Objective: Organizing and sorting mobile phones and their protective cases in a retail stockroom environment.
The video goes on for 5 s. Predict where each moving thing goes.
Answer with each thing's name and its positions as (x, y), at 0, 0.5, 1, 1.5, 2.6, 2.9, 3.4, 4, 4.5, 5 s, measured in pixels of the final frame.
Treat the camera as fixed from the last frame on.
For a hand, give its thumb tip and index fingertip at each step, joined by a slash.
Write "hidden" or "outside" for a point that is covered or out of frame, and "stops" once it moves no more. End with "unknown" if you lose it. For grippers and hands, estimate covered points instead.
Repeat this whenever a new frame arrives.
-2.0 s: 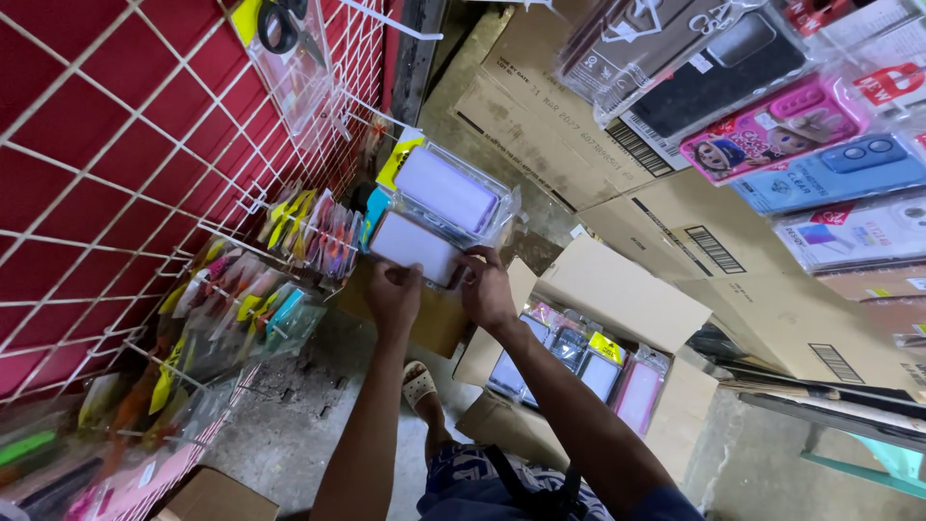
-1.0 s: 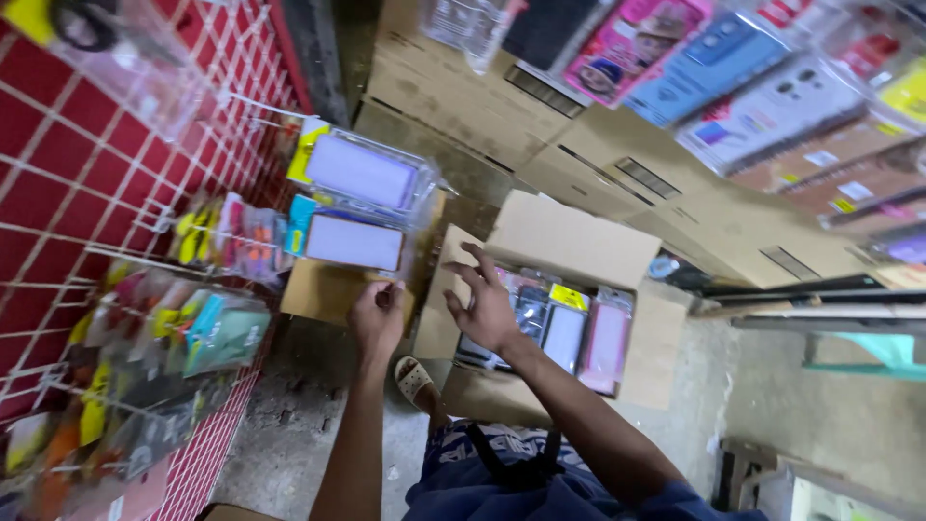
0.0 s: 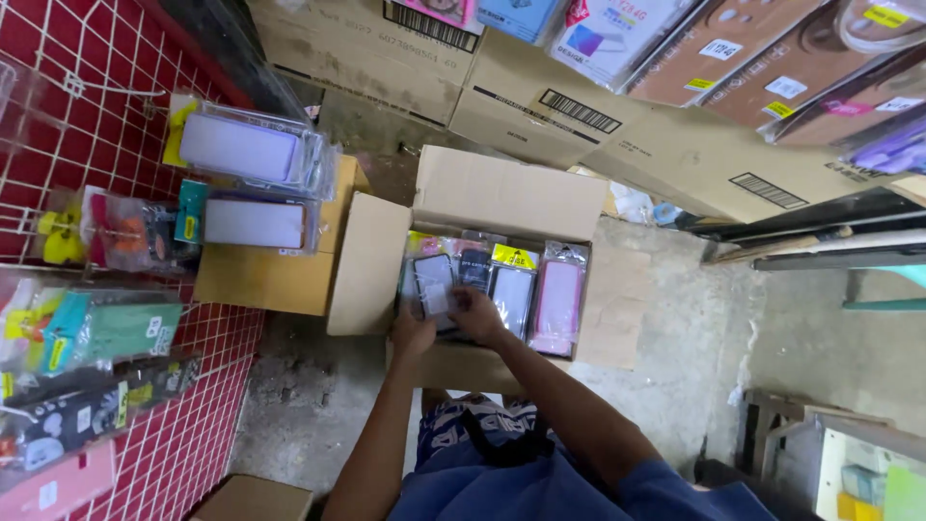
black phone case with colorful print: (434, 287) (471, 307) (468, 297) (431, 292) (394, 367) (405, 370) (470, 328) (560, 196) (513, 199) (436, 226)
clear plastic sleeve: (433, 281) (468, 299) (461, 291) (418, 285) (325, 340) (332, 337) (299, 276) (356, 268) (352, 260) (301, 216)
left hand: (437, 312)/(419, 295) (467, 332)/(466, 326) (467, 327)/(466, 321) (440, 329)/(438, 315) (339, 368)/(348, 346) (350, 363)/(357, 341) (317, 316)/(319, 296) (342, 311)/(351, 295) (343, 304)/(346, 291) (293, 261)/(293, 240)
right hand: (449, 313)/(449, 293) (504, 331)/(497, 310) (526, 351)/(527, 333) (488, 325)/(483, 317) (424, 418)/(440, 384) (429, 432)/(437, 388) (497, 368)/(493, 327) (615, 207)/(553, 216) (576, 201)/(526, 221) (455, 213)/(459, 212)

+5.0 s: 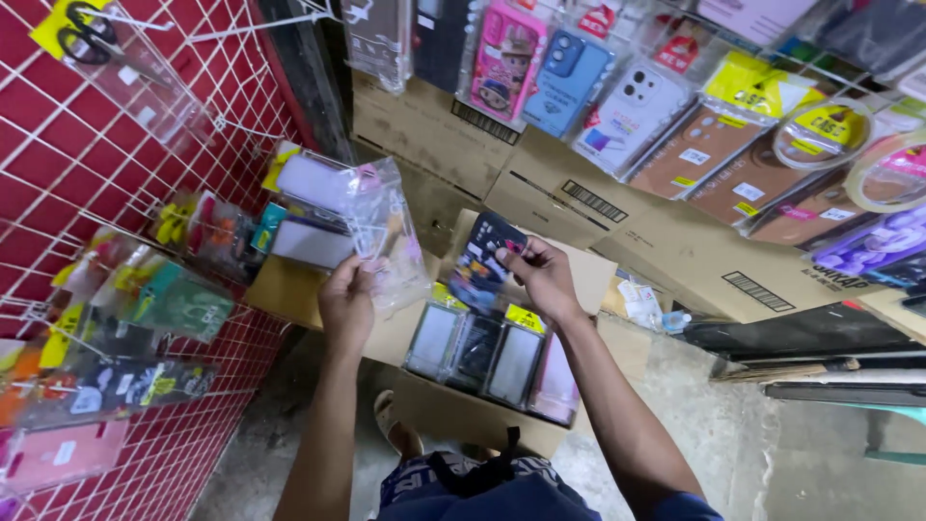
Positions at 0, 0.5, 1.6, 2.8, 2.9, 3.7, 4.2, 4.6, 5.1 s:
black phone case with colorful print: (486, 260) (392, 235) (318, 240) stops
clear plastic sleeve: (383, 236) (377, 229) (312, 236) (315, 240) stops
plain black phone case: (514, 365) (514, 365) (514, 365) (514, 365) (514, 365) (514, 365) (514, 365) (502, 343) (464, 334)
clear sleeve with yellow CASE header: (517, 356) (517, 356) (517, 356) (517, 356) (517, 356) (517, 356) (517, 356) (497, 333) (452, 327)
left hand: (367, 270)/(371, 254) (411, 293)/(400, 265) (323, 252)/(308, 244) (319, 262)/(320, 279) (323, 274)/(323, 290) (496, 371)/(487, 365) (516, 382)/(505, 375) (493, 364)/(484, 358) (473, 358)/(459, 354)
right hand: (502, 255)/(505, 255) (385, 251)/(399, 237) (349, 266)/(359, 250) (356, 267)/(357, 264) (358, 269)/(360, 258) (524, 387)/(516, 374) (541, 411)/(529, 397) (542, 409)/(539, 397) (513, 370)/(504, 370)

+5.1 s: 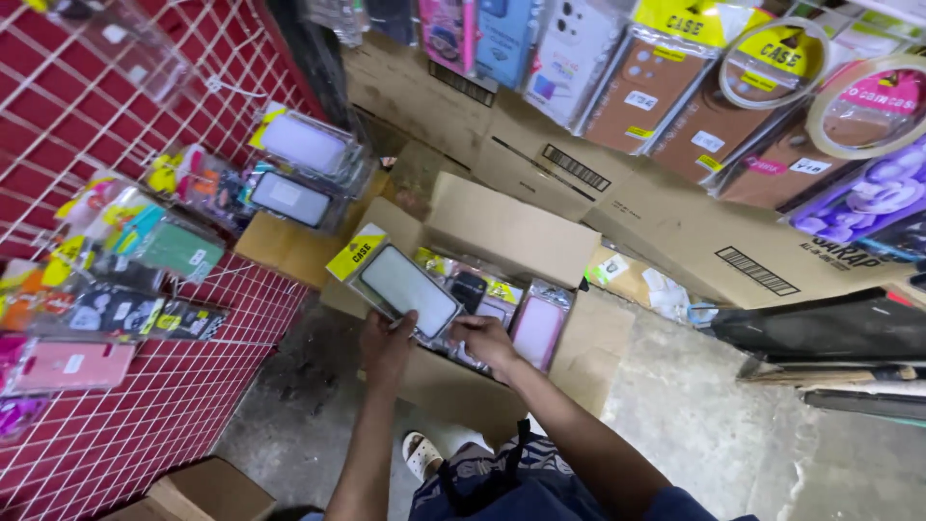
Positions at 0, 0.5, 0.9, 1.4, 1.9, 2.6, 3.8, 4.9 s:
plain black phone case: (408, 291) (366, 309) (388, 323) (412, 314) (499, 306) (518, 240) (363, 214) (282, 178)
clear sleeve with yellow CASE header: (396, 284) (352, 299) (340, 287) (350, 282) (372, 278) (414, 242) (356, 209) (274, 173)
left hand: (414, 315)/(402, 311) (353, 332)/(356, 326) (323, 314)/(336, 304) (349, 304)/(357, 293) (356, 296)/(362, 291) (406, 265)/(411, 260) (369, 244)/(352, 220) (288, 196)/(264, 178)
right hand: (452, 329)/(446, 329) (405, 351)/(404, 348) (422, 370)/(429, 366) (422, 374)/(431, 327) (538, 325)/(507, 319) (557, 257)/(506, 263) (374, 256)/(381, 228) (319, 217)/(329, 190)

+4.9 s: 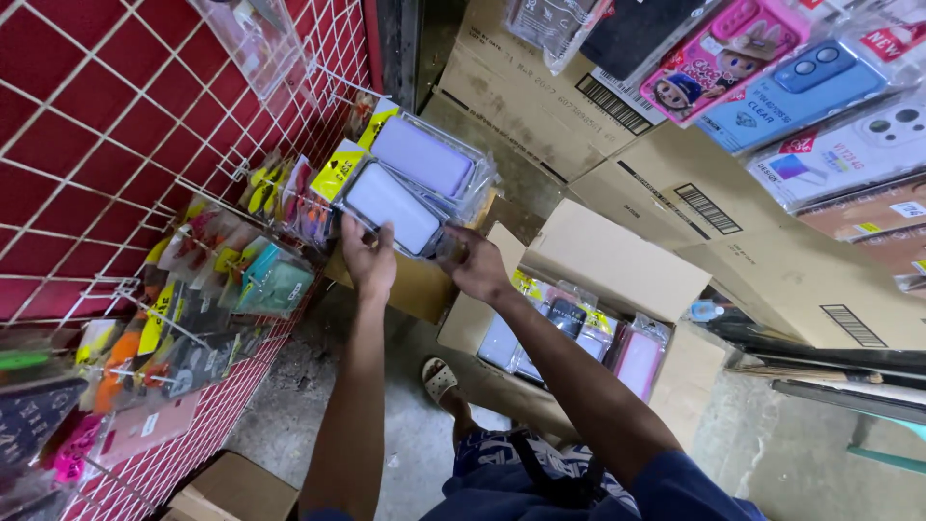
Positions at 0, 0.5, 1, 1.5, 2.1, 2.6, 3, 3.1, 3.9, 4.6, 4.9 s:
plain black phone case: (392, 208) (410, 220) (411, 215) (416, 223) stops
clear sleeve with yellow CASE header: (380, 201) (399, 216) (401, 211) (405, 219) stops
packaged dark pink phone case: (638, 362) (638, 362) (638, 362) (638, 362) (621, 371) (629, 376) (612, 387) (610, 387) (602, 382) (554, 331) (533, 331)
left hand: (391, 226)/(360, 201) (408, 230)/(388, 221) (407, 226)/(400, 247) (508, 327)/(500, 341) (613, 389)/(598, 379) (619, 392)/(605, 368) (590, 399)/(574, 385) (586, 398)/(573, 386) (584, 389)/(570, 376) (550, 356)/(537, 340) (541, 362)/(526, 349)
right hand: (440, 260)/(447, 225) (459, 259)/(463, 229) (462, 259)/(464, 225) (570, 327)/(566, 306) (638, 361)/(636, 326) (648, 377)/(640, 345) (654, 375)/(647, 335) (652, 374)/(650, 339) (639, 389)/(645, 347) (601, 386)/(597, 379) (583, 368)/(579, 359)

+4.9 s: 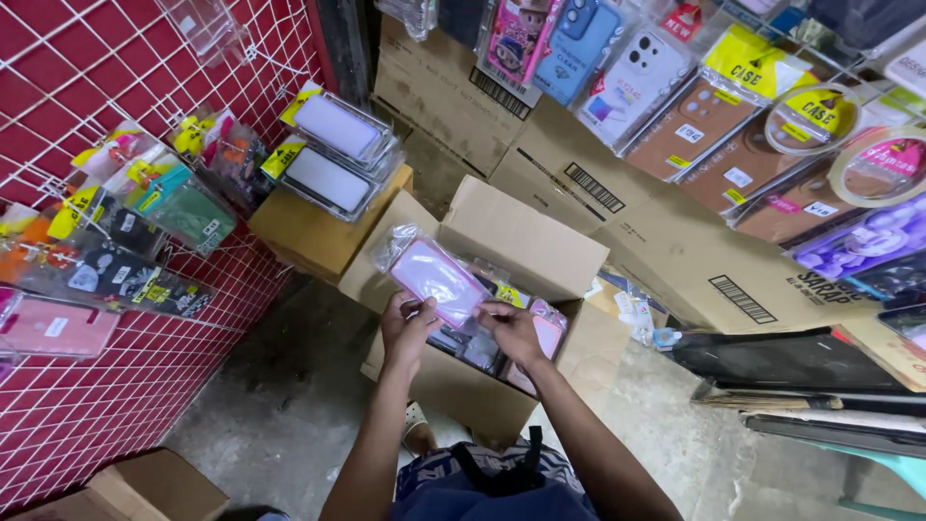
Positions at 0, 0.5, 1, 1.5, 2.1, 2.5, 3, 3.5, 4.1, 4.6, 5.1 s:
packaged dark pink phone case: (434, 279) (424, 287) (479, 302) (523, 310) (449, 270) (344, 238) (319, 222) (306, 211) (306, 229) stops
left hand: (434, 302)/(423, 292) (423, 310)/(413, 303) (478, 321)/(464, 314) (499, 338)/(487, 321) (461, 306)/(446, 296) (374, 274)/(376, 266) (326, 255)/(325, 249) (330, 251)/(329, 247) (323, 260)/(313, 264) (435, 318)/(428, 315) (531, 373)/(515, 357)
right hand: (478, 314)/(478, 309) (468, 320)/(466, 314) (475, 350)/(471, 315) (533, 335)/(515, 305) (472, 306)/(466, 285) (385, 271)/(376, 257) (358, 233)/(352, 220) (338, 257)/(323, 234) (346, 265)/(320, 238) (506, 345)/(499, 330) (552, 391)/(549, 369)

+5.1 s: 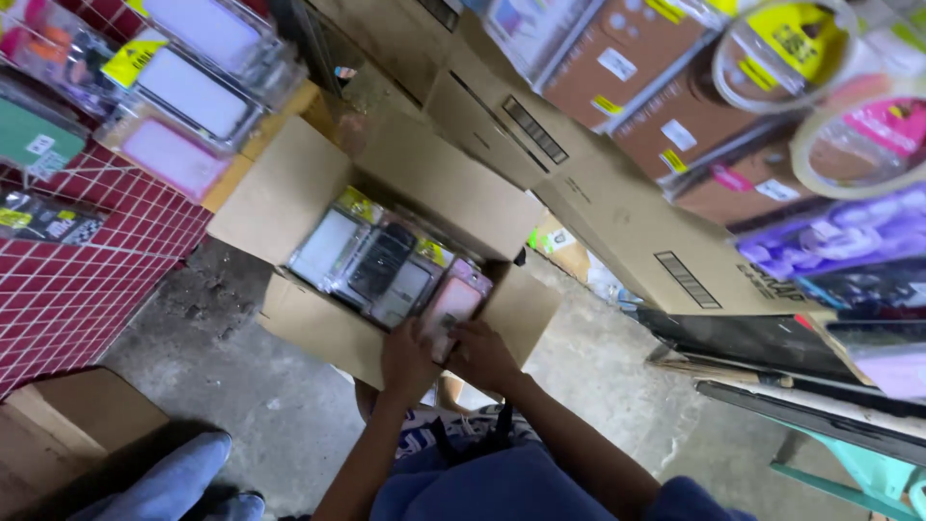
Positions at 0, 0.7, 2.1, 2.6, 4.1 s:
light pink phone case: (451, 313) (411, 304) (248, 238) (257, 261) (291, 243)
clear sleeve with QR sticker: (453, 308) (411, 298) (244, 231) (247, 255) (95, 181)
left hand: (430, 339)/(416, 319) (398, 338)/(390, 324) (289, 278)/(266, 245) (309, 294)/(288, 278) (151, 212)/(150, 206)
right hand: (450, 359)/(450, 335) (428, 354)/(431, 346) (330, 285)/(328, 284) (344, 293)/(342, 284) (367, 258)/(320, 259)

